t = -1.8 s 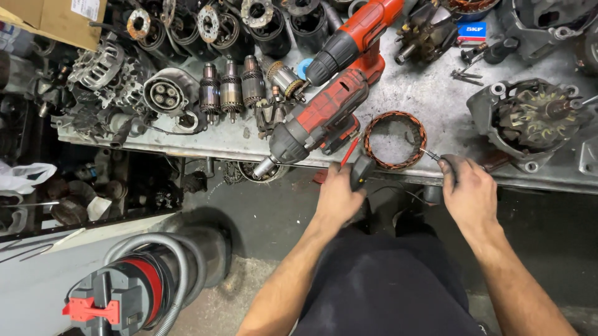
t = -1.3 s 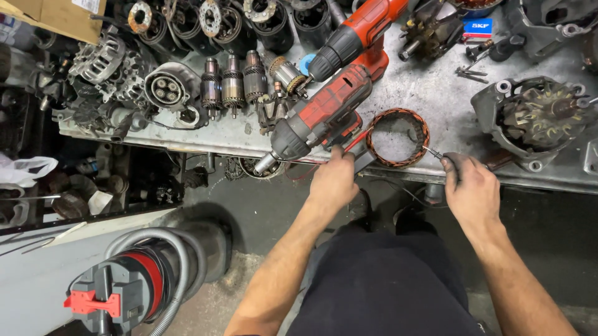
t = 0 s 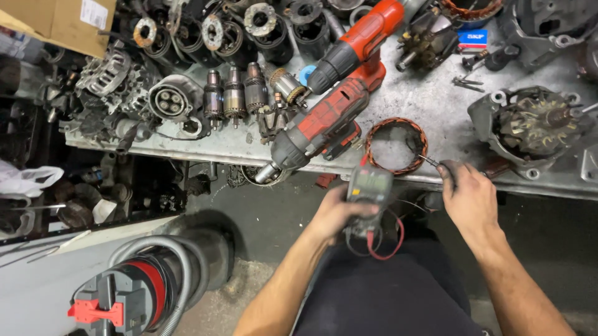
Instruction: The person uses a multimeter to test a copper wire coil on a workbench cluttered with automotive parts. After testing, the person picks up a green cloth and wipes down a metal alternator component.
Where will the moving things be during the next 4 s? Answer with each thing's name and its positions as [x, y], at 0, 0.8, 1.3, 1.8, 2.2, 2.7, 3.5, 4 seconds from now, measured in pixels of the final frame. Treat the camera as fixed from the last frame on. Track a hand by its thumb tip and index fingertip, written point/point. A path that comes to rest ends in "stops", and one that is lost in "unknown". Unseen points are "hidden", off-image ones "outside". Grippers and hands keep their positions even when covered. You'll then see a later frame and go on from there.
gray digital multimeter with red probe: [367, 198] [380, 224] [373, 211] [370, 216] [359, 189] [358, 180] [378, 210] [407, 214]
black test probe: [441, 169] [441, 183] [433, 186] [433, 185] [434, 188] [434, 187] [452, 193] [425, 237]
left hand: [375, 210]/[376, 194] [386, 241]/[377, 222] [379, 226]/[369, 205] [372, 235]/[365, 209] [359, 204]/[354, 184] [359, 196]/[359, 178] [379, 229]/[386, 202] [388, 194]/[408, 198]
right hand: [443, 170]/[446, 165] [438, 178]/[440, 171] [433, 188]/[436, 180] [433, 188]/[436, 181] [433, 189]/[435, 182] [435, 188]/[436, 181] [447, 193]/[447, 186] [416, 242]/[416, 220]

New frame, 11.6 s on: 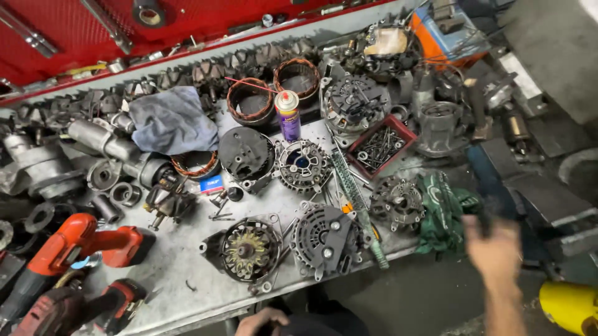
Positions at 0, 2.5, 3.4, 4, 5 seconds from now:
green cloth: [441, 213] outside [375, 325] [351, 262] [345, 271]
left hand: [284, 332]/[283, 322] outside outside [354, 245]/[357, 214] [346, 240]/[342, 210]
right hand: [477, 219]/[494, 219] outside outside [348, 283]/[357, 254] [324, 292]/[347, 277]

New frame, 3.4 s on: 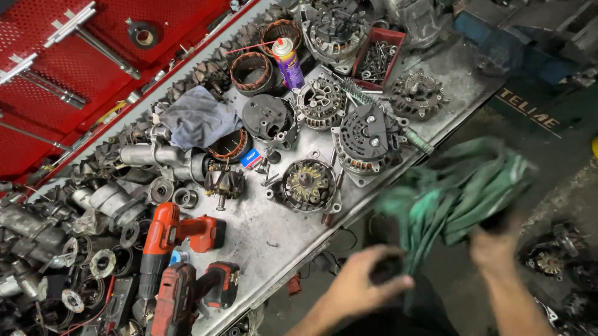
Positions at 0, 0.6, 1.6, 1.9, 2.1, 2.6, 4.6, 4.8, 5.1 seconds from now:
green cloth: [448, 198] [401, 159] [399, 171] [397, 201] [407, 216] [408, 159] hidden hidden [444, 171]
left hand: [410, 283]/[401, 253] [397, 116]/[385, 95] [388, 116]/[372, 98] [387, 113]/[370, 96] [387, 112]/[370, 96] [389, 112]/[373, 97] [387, 212]/[364, 206] [378, 205]/[366, 202] [383, 158]/[364, 103]
right hand: [467, 219]/[487, 194] [407, 162]/[402, 132] [391, 179]/[404, 160] [398, 215]/[392, 196] [415, 194]/[411, 178] [401, 150]/[406, 131] unknown

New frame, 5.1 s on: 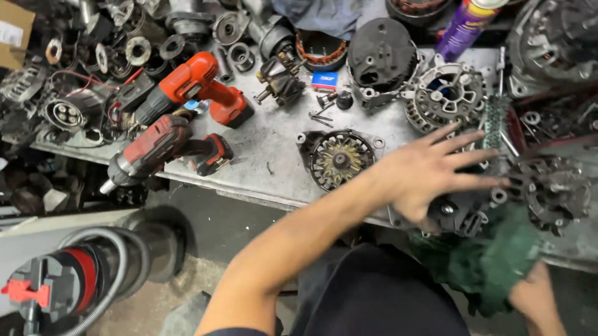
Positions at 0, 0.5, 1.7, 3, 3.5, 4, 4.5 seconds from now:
green cloth: [481, 259] [445, 254] [426, 238] [459, 232] [406, 240] [418, 237] [418, 232]
alternator with black rear cover: [453, 198] [471, 189] [476, 189] [465, 187] [459, 192] [467, 193] [460, 187]
left hand: [440, 229]/[501, 171] [489, 235]/[507, 156] [513, 228]/[504, 155] [505, 215]/[489, 126] [485, 250]/[521, 179] [516, 233]/[512, 156] [511, 228]/[505, 157]
right hand: [498, 263]/[503, 251] [429, 272]/[444, 269] [424, 251]/[446, 245] [463, 225]/[481, 213] [398, 238]/[422, 239] [387, 232]/[406, 239] [412, 234]/[428, 235]

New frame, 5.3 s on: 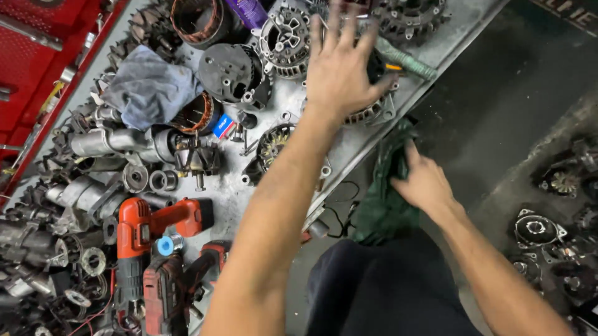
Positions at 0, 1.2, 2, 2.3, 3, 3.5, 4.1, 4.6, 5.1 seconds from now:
green cloth: [385, 191] [386, 133] [403, 128] [393, 143] [385, 129] [403, 110] [388, 138] [403, 117] [379, 157]
alternator with black rear cover: [360, 91] [363, 81] [372, 75] [370, 75] [361, 89] [362, 71] [367, 73] [370, 73] [364, 85]
left hand: [389, 71]/[350, 21] [390, 44]/[348, 37] [403, 47]/[379, 31] [397, 45]/[373, 34] [396, 62]/[348, 34] [389, 39]/[337, 39] [388, 39]/[339, 38] [390, 37]/[340, 35] [393, 60]/[377, 27]
right hand: [391, 186]/[407, 143] [332, 168]/[337, 154] [400, 136]/[376, 128] [378, 149]/[375, 131] [380, 129]/[394, 102] [377, 121]/[399, 99] [378, 125]/[392, 109] [374, 128]/[399, 108] [367, 164]/[388, 140]

